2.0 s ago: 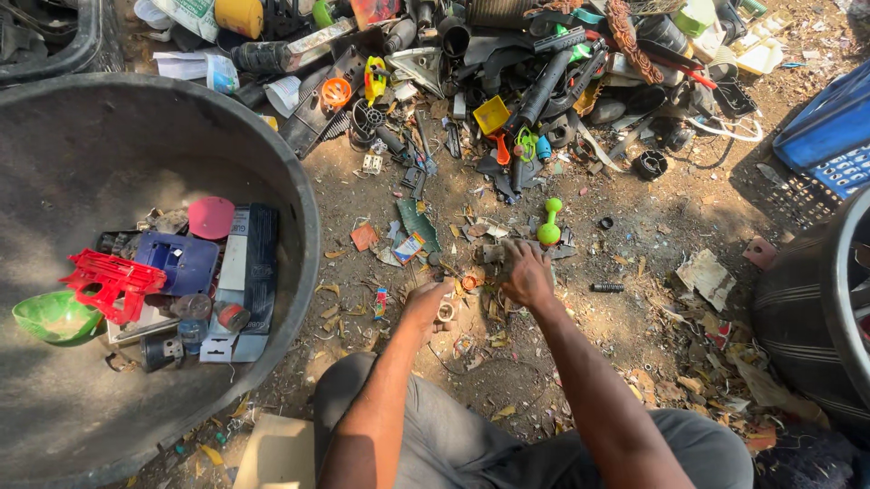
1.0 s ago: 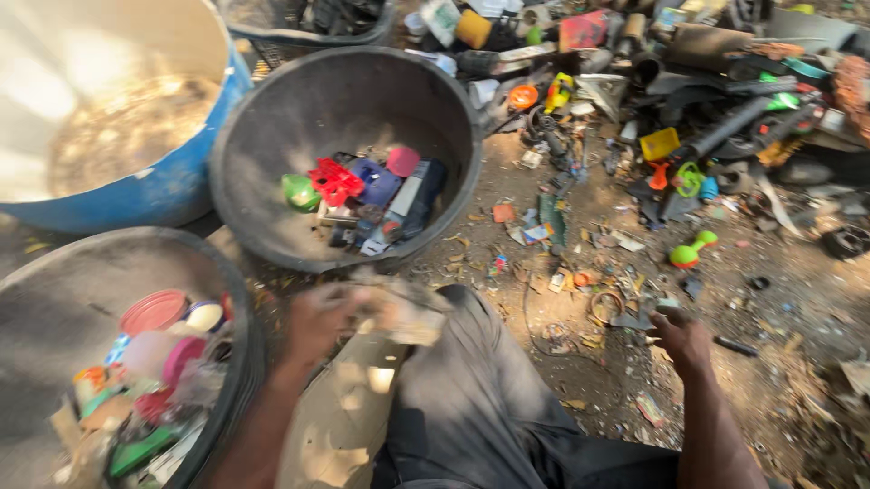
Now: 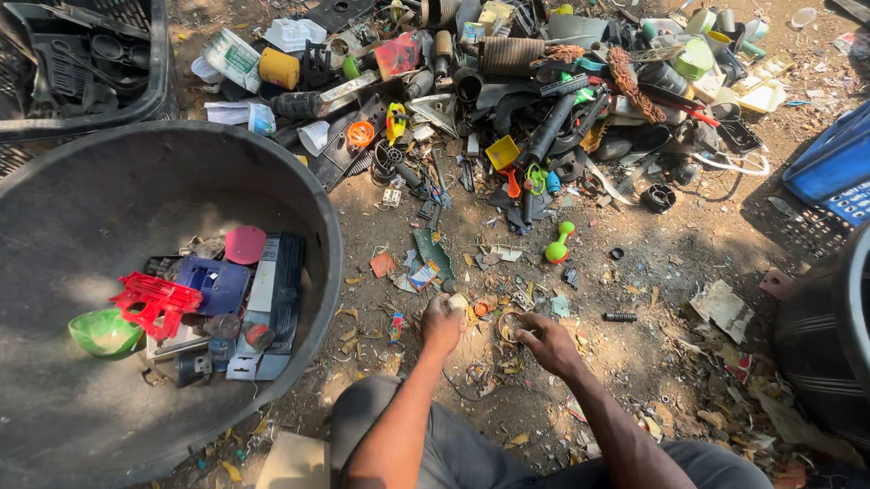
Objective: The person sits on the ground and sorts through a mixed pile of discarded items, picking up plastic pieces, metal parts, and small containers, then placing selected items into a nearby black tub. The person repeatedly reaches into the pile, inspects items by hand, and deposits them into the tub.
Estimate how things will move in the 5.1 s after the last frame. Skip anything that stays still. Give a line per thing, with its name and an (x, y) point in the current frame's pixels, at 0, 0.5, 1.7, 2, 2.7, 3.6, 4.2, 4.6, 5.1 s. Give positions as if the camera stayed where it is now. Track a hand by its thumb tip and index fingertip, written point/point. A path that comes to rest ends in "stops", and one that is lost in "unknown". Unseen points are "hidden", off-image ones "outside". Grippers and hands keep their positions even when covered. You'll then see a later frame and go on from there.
dark grey curved flat panel: hidden hidden (508, 86) (515, 75) (459, 272) stops
dark pipe-shaped plastic part: hidden hidden hidden hidden hidden (494, 164) (531, 112) (499, 205) (439, 70)
light blue plastic cylinder: (552, 181) (552, 181) (552, 181) (552, 181) (552, 181) (552, 181) (552, 181) (583, 195) hidden
left hand: (458, 309)/(448, 296) (448, 289)/(440, 284) (458, 288)/(451, 283) (457, 289)/(450, 285) (451, 285)/(440, 276) (456, 286)/(442, 280) (458, 282)/(447, 277) (447, 276)/(428, 272) (446, 280)/(425, 278)
right hand: (519, 333)/(522, 316) (385, 225)/(379, 200) (530, 85)/(528, 64) (541, 80)/(537, 74) (524, 142)/(526, 132) (515, 184)/(518, 163) (552, 126)/(546, 107) (522, 203)/(506, 192) (461, 59)/(457, 53)

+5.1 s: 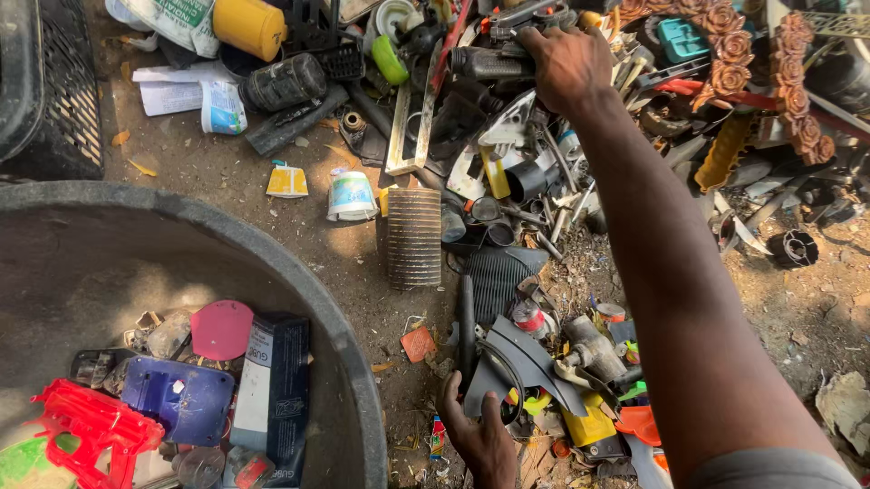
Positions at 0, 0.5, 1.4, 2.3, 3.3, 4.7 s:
yellow ring-shaped toy: (530, 401) (530, 401) (530, 401) (530, 401) (530, 401) (532, 459)
curved black handle with orange tip: (466, 323) (466, 323) (466, 323) (466, 323) (466, 323) outside
dark pipe-shaped plastic part: (496, 62) (511, 126) outside hidden hidden hidden
silver triangular plastic housing: (508, 125) (507, 207) (493, 320) stops
left hand: (488, 392)/(456, 377) (479, 396)/(449, 377) (539, 446)/(529, 428) (611, 422)/(587, 384) outside outside
right hand: (535, 49)/(528, 37) (546, 137)/(521, 118) outside/(668, 475) outside (603, 487)/(596, 454) (529, 472)/(529, 449)

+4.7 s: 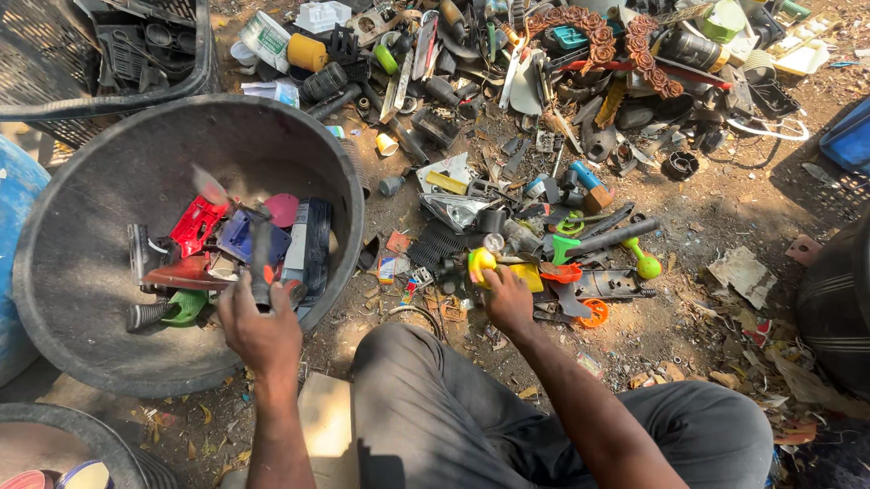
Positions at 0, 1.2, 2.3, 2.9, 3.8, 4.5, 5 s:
green and orange dumbbell rattle: (640, 257) (640, 257) (640, 257) (640, 257) (640, 257) (585, 227) (563, 291)
orange slotted plastic wheel: (593, 312) (593, 312) (593, 312) (593, 312) (560, 296) (497, 278) (508, 280)
orange toy shovel: (559, 272) (495, 301) (334, 256) (288, 276) (222, 305) stops
yellow ring-shaped toy: (481, 265) (181, 270) stops
bright green flared plastic piece: (563, 247) (563, 247) (413, 305) (358, 303) (285, 299) stops
long dark plastic tube: (614, 236) (614, 236) (393, 214) (335, 230) (257, 251) stops
curved black handle with orange tip: (260, 258) (290, 250) stops
left hand: (276, 286)/(243, 269) (502, 282)/(504, 278) (423, 296)/(428, 283) (368, 247)/(351, 227) (529, 290)/(530, 290) (478, 258)/(505, 265) (500, 264)/(510, 273)
right hand: (488, 295)/(486, 276) (531, 305)/(524, 286) (645, 288)/(660, 263) (643, 278)/(654, 261) (597, 287)/(600, 283) (596, 238)/(600, 233) (569, 303)/(562, 295)

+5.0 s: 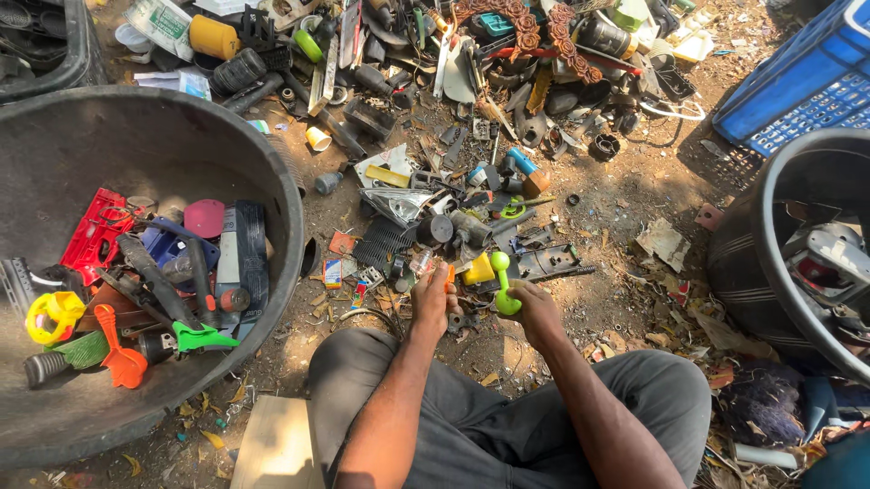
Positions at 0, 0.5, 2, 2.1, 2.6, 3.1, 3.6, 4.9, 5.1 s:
green and orange dumbbell rattle: (503, 283) (436, 310) (137, 266) stops
orange slotted plastic wheel: (449, 278) hidden (40, 250) stops
small yellow square tray: (478, 269) (473, 269) (429, 281) (431, 280) (477, 328) (460, 311) hidden (120, 302) (120, 302)
long black plate with holes: (549, 262) (549, 262) (519, 252) (519, 249) (488, 288) (457, 261) (480, 287) hidden hidden
black round mechanical bracket: (461, 323) (461, 323) (461, 323) (461, 323) hidden hidden hidden (554, 257) (788, 349)
left hand: (440, 264)/(450, 271) (455, 290)/(449, 284) (414, 268)/(418, 261) (418, 269)/(421, 260) (466, 310)/(462, 292) (448, 315)/(440, 286) (454, 309)/(478, 309) (417, 278)/(415, 277) (370, 263)/(365, 261)
right hand: (511, 294)/(503, 286) (491, 281)/(488, 278) (541, 240)/(541, 238) (552, 223)/(549, 224) (519, 266)/(529, 248) (525, 250)/(532, 232) (506, 287)/(499, 281) (538, 286)/(560, 253) (697, 344)/(745, 315)

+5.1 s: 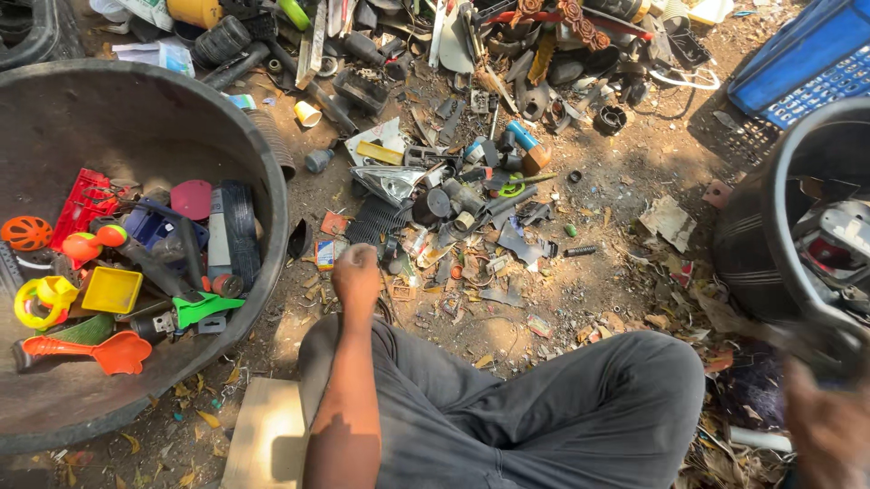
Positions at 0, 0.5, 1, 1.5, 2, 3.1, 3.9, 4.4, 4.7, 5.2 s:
black comb-like plastic panel: (374, 221) (374, 221) (374, 221) (288, 138) hidden hidden hidden hidden hidden hidden
black cup-shaped plastic shell: (298, 238) (298, 238) (298, 238) (298, 238) (300, 248) (436, 296) (216, 248) (152, 254) (113, 257) (113, 257)
black plastic ring: hidden hidden (492, 301) (487, 315) (479, 318) hidden hidden hidden (178, 153) (178, 153)
grey flat plastic fragment: (517, 242) (517, 242) (517, 242) (517, 242) (517, 242) (517, 242) (521, 226) (475, 257) (428, 264) (446, 278)
left hand: (376, 248)/(372, 246) (436, 270)/(433, 263) (381, 232)/(373, 224) (247, 169)/(236, 163) (329, 231)/(325, 229) (440, 275)/(451, 276) (260, 240)/(245, 246) (456, 270)/(441, 259) (449, 270)/(445, 267) (449, 254)/(452, 258)
right hand: (719, 343)/(775, 314) (583, 330)/(601, 296) (475, 287)/(473, 286) (472, 281)/(468, 282) (460, 303)/(452, 295) (482, 273)/(479, 260) (535, 254)/(534, 238) (511, 256)/(500, 252) (543, 226)/(543, 210) (530, 228)/(523, 225)

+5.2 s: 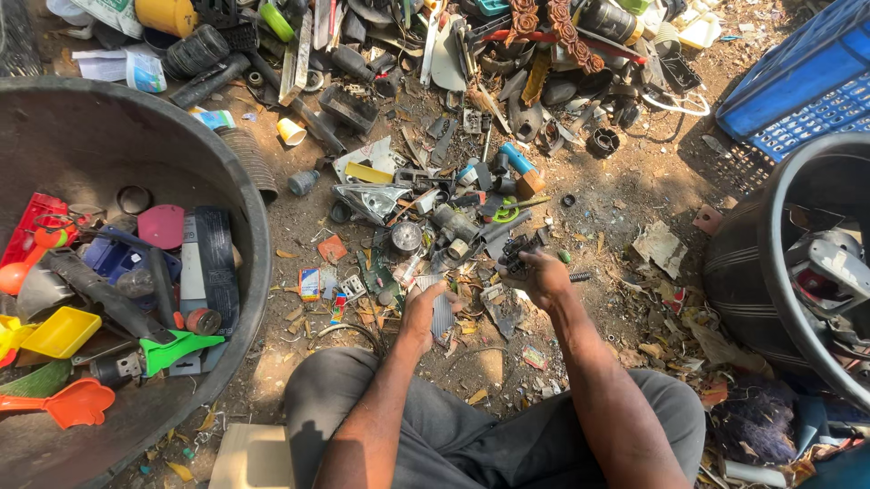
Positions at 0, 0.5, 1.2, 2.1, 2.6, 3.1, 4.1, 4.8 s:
grey flat plastic fragment: (436, 307) (417, 288) (410, 290) (401, 278) (399, 282) (469, 300) (375, 310) hidden
left hand: (441, 284)/(443, 286) (436, 284)/(430, 282) (431, 286)/(425, 287) (421, 280)/(416, 284) (418, 279)/(415, 283) (446, 270)/(461, 272) (357, 271)/(354, 262) (471, 211)/(473, 216)
right hand: (526, 255)/(517, 251) (558, 288)/(552, 275) (507, 295)/(501, 281) (540, 267)/(537, 269) (489, 258)/(491, 258) (498, 304)/(492, 309) (491, 311)/(490, 300) (487, 316)/(507, 296)

